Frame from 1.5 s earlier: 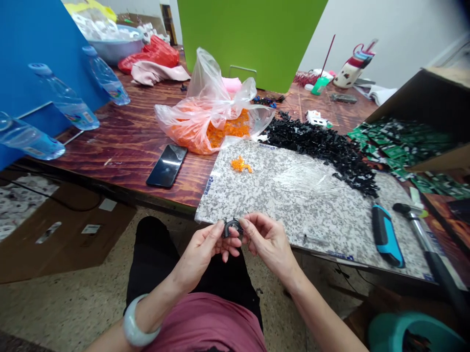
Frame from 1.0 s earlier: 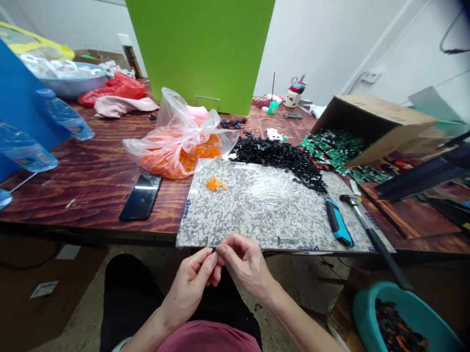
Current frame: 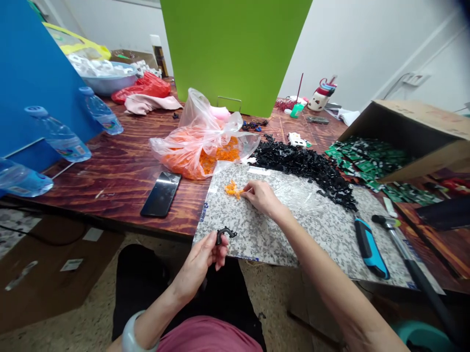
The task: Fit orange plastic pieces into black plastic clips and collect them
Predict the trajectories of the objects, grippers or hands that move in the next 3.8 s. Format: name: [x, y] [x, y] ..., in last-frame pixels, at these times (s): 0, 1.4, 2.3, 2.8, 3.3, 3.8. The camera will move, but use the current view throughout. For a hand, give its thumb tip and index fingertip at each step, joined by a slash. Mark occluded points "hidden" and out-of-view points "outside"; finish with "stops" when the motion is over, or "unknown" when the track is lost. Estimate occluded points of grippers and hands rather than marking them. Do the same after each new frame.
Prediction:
black plastic clip: [225, 234] [239, 238] [241, 241] [240, 248] [241, 259] [238, 261]
curved orange plastic piece: [239, 194] [240, 238] [242, 243] [240, 253] [239, 263] [236, 265]
left hand: [219, 232]/[229, 243] [237, 243]/[245, 258] [239, 249]/[242, 263] [238, 259]/[242, 273] [236, 270]/[240, 284] [235, 271]/[235, 288]
right hand: [243, 193]/[244, 194] [251, 241]/[241, 235] [249, 247]/[242, 235] [245, 254]/[239, 251] [243, 266]/[239, 265] [241, 266]/[236, 269]

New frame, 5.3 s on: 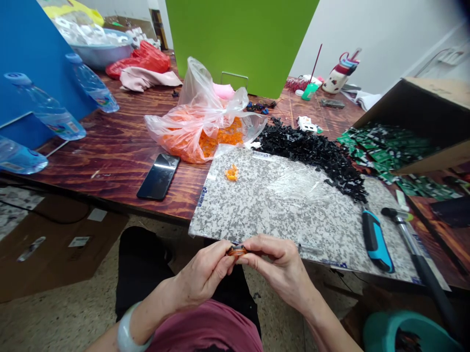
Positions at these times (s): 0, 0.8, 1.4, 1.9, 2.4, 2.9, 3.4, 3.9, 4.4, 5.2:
black plastic clip: [236, 247] [242, 249] [243, 247] [243, 245] [242, 249] [246, 251] [247, 253] [258, 270] [253, 271] [309, 329]
curved orange plastic piece: [236, 252] [241, 252] [244, 250] [244, 245] [242, 246] [246, 248] [247, 251] [257, 269] [254, 272] [307, 327]
left hand: [232, 257]/[231, 274] [236, 259]/[241, 269] [237, 256]/[240, 270] [241, 241]/[245, 261] [242, 238]/[246, 264] [243, 243]/[249, 263] [242, 246]/[250, 265] [256, 262]/[266, 285] [252, 277]/[254, 289] [300, 317]/[303, 338]
right hand: [240, 259]/[237, 258] [243, 257]/[238, 249] [244, 264]/[244, 246] [246, 261]/[246, 240] [255, 249]/[248, 242] [263, 242]/[249, 243] [264, 244]/[250, 245] [268, 252]/[253, 254] [261, 278]/[254, 271] [320, 345]/[318, 327]

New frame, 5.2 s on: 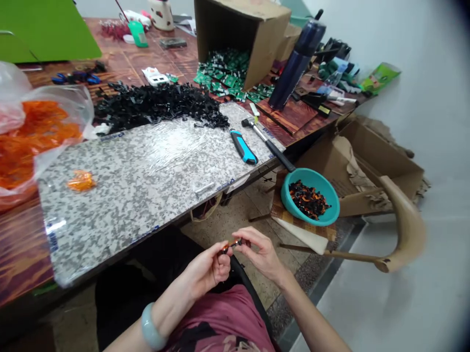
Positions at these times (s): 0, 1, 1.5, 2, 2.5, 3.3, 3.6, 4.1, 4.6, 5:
black plastic clip: hidden hidden [219, 125] [212, 116] [159, 207] [135, 220] [135, 213] [138, 214] [140, 219] [146, 221]
left hand: [228, 242]/[230, 254] [205, 247]/[214, 256] unknown
right hand: [238, 248]/[232, 240] [317, 178]/[322, 168] [218, 129]/[217, 127] [211, 110]/[215, 122] [161, 194]/[167, 202] [199, 156]/[200, 157] [199, 154]/[201, 158] [151, 222]/[151, 230] [149, 229]/[151, 236] [149, 232]/[155, 241]

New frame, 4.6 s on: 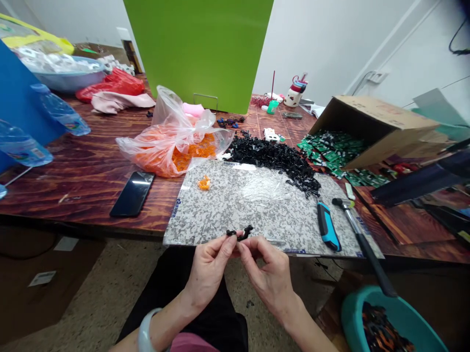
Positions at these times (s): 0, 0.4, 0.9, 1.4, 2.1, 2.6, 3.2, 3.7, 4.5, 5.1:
black plastic clip: [240, 235] [241, 238] [241, 241] [236, 235] [228, 257] [221, 249] [227, 246] [223, 244] [228, 239] [226, 239]
left hand: [238, 239]/[247, 239] [236, 242]/[247, 245] [239, 246]/[246, 249] [232, 236]/[238, 245] [227, 262]/[223, 285] [220, 245]/[225, 250] [226, 246]/[232, 247] [225, 244]/[233, 246] [226, 241]/[233, 251] [224, 239]/[231, 249]
right hand: [242, 248]/[239, 253] [241, 249]/[238, 258] [238, 251]/[238, 263] [238, 249]/[242, 245] [234, 265]/[231, 262] [226, 259]/[231, 242] [234, 255]/[232, 244] [236, 252]/[230, 239] [230, 254]/[226, 263] [227, 253]/[227, 264]

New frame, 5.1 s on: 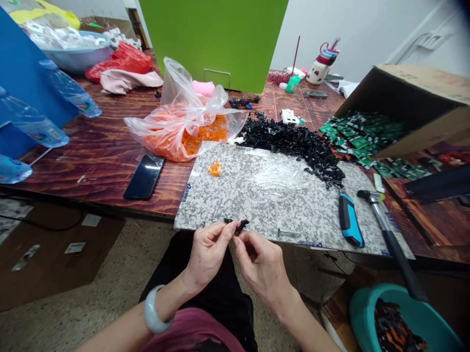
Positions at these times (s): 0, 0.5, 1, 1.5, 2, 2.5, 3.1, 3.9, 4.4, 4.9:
black plastic clip: [237, 227] [236, 229] [235, 239] [234, 243] [231, 240] [235, 229] [232, 238] [214, 221] [192, 208] [206, 206]
curved orange plastic piece: hidden hidden hidden hidden hidden hidden hidden hidden [213, 170] [232, 165]
curved orange plastic piece: hidden hidden hidden hidden hidden hidden hidden hidden [215, 174] [231, 172]
curved orange plastic piece: hidden hidden hidden hidden hidden hidden hidden hidden [215, 175] [233, 178]
left hand: [235, 227]/[242, 237] [233, 230]/[237, 243] [231, 244]/[226, 265] [232, 239]/[236, 250] [231, 237]/[235, 246] [232, 232]/[241, 241] [231, 237]/[231, 255] [213, 221]/[215, 238] [186, 204]/[196, 216] [202, 205]/[210, 214]
right hand: [238, 241]/[237, 251] [238, 239]/[243, 253] [238, 248]/[245, 257] [237, 254]/[245, 251] [237, 251]/[236, 248] [239, 243]/[243, 239] [236, 234]/[234, 241] [214, 210]/[215, 221] [212, 161]/[216, 167] [239, 167]/[236, 167]

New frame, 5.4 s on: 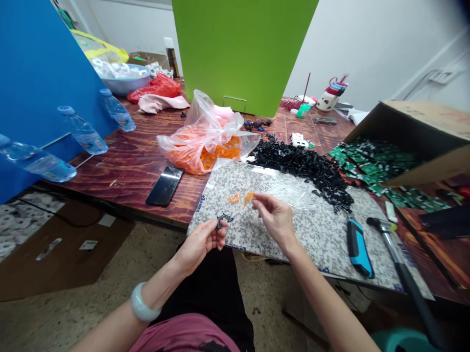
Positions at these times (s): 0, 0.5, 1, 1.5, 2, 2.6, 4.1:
black plastic clip: [224, 220] [228, 223] [235, 226] [236, 229] [237, 230] [240, 238] hidden
curved orange plastic piece: [249, 197] [246, 224] [239, 229] [238, 230] [238, 232] [240, 239] hidden
curved orange plastic piece: [246, 201] [253, 194] stops
left hand: [222, 219]/[227, 225] [228, 226]/[230, 233] [234, 231]/[237, 246] [237, 236]/[239, 249] [235, 237]/[237, 251] [237, 245]/[239, 258] [235, 259]/[244, 255]
right hand: [254, 201]/[252, 196] [253, 221]/[250, 222] [246, 232]/[244, 230] [246, 233]/[243, 230] [245, 235]/[244, 230] [244, 241]/[240, 240] [365, 220]/[360, 220]

